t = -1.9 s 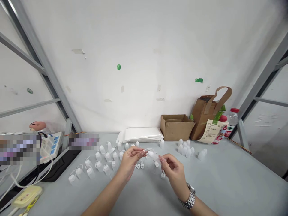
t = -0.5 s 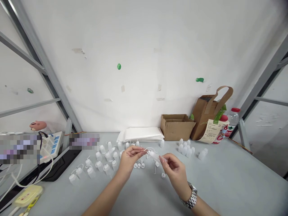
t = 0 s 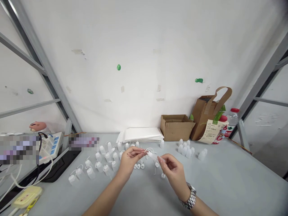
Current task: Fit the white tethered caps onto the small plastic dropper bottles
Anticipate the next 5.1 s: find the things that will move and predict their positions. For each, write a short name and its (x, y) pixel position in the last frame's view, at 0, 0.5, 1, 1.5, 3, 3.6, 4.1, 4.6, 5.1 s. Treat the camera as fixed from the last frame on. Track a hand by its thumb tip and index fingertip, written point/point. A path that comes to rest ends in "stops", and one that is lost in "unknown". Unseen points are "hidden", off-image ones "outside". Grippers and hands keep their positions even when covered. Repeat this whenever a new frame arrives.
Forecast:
small dropper bottle with tethered cap: (153, 155) (153, 156) (152, 156) (151, 157) (152, 156) (150, 157) (161, 147) (152, 151) (124, 163)
left hand: (146, 152)/(143, 151) (146, 153)/(143, 152) (147, 154)/(145, 154) (146, 154)/(145, 154) (145, 151)/(146, 157) (142, 148)/(144, 155) (140, 148)/(141, 159) (163, 190)/(153, 198) (162, 200)/(151, 207)
right hand: (159, 158)/(160, 165) (159, 158)/(161, 165) (157, 157)/(162, 165) (156, 157)/(160, 165) (156, 153)/(161, 162) (151, 162)/(148, 159) (158, 151)/(158, 152) (150, 153)/(150, 150) (123, 166)/(123, 165)

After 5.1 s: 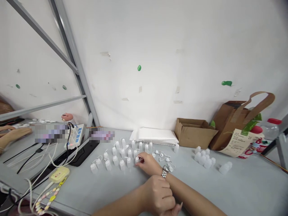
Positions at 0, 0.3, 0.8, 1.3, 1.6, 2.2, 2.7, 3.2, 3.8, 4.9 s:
small translucent dropper bottle: (198, 157) (198, 157) (197, 157) (196, 157) (192, 158) (182, 157) (173, 158) (166, 161) stops
white tethered cap: hidden hidden hidden hidden (157, 163) (156, 163) (154, 159) (162, 155) stops
left hand: (178, 207)/(165, 211) (176, 203)/(165, 208) (165, 173)/(161, 185) (157, 164)/(153, 162) (158, 169)/(158, 164) (157, 163)/(157, 162) (157, 158)/(158, 159) (160, 156)/(160, 157) (162, 157)/(164, 158) (163, 157)/(166, 154)
right hand: (137, 164)/(137, 163) (137, 165)/(137, 158) (193, 149)/(195, 148) (197, 154)/(200, 155) (194, 153)/(196, 155) (182, 158)/(182, 158) (172, 157)/(171, 155) (166, 164)/(164, 159) (164, 165)/(163, 166) (162, 164)/(161, 163)

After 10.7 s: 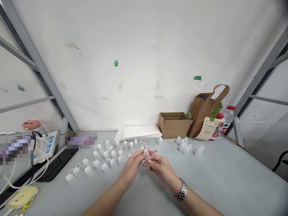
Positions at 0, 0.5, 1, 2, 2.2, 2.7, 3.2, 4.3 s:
small translucent dropper bottle: (147, 157) (147, 158) (146, 159) (154, 150) (159, 144) (156, 147) (153, 148) (147, 158)
white tethered cap: (146, 151) (146, 150) (145, 152) (150, 147) (157, 140) (153, 143) (152, 144) (145, 153)
left hand: (146, 153)/(152, 149) (143, 152)/(151, 149) (143, 152)/(150, 151) (147, 151)/(148, 149) (145, 160)/(144, 155) (141, 160)/(143, 159) (143, 151)/(145, 148) (144, 151)/(142, 152)
right hand: (148, 160)/(145, 163) (149, 159)/(146, 164) (148, 161)/(146, 166) (154, 153)/(155, 151) (158, 147)/(160, 147) (155, 150)/(157, 149) (153, 152)/(151, 151) (146, 162)/(148, 162)

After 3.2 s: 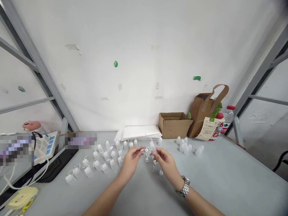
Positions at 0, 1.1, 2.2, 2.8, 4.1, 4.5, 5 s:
small translucent dropper bottle: (153, 148) (147, 158) (148, 156) (148, 156) (146, 156) (147, 155) (149, 156)
white tethered cap: (152, 144) (145, 154) stops
right hand: (153, 152)/(151, 151) (146, 162)/(148, 162) (149, 160)/(148, 159) (150, 154)/(150, 159) (148, 156)/(149, 160) (148, 159)/(149, 158) (153, 150)/(149, 163)

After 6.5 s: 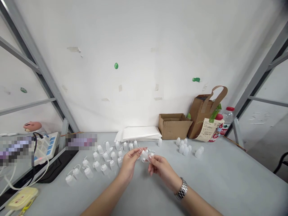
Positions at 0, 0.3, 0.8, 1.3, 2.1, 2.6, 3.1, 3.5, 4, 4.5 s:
small translucent dropper bottle: (146, 157) (147, 157) (147, 157) (150, 155) (153, 149) (149, 156) stops
white tethered cap: (144, 153) (143, 153) (144, 153) (146, 149) (150, 144) (143, 153) stops
left hand: (142, 150)/(144, 149) (142, 150)/(144, 149) (142, 150)/(144, 149) (146, 153)/(147, 150) (143, 150)/(143, 149) (137, 147)/(138, 144) (137, 148)/(138, 145) (138, 147)/(138, 145) (140, 148)/(141, 147) (141, 149)/(142, 146)
right hand: (150, 155)/(148, 163) (146, 159)/(148, 161) (147, 158)/(148, 158) (152, 153)/(149, 162) (156, 149)/(155, 153) (150, 157)/(152, 161) (149, 158)/(151, 163) stops

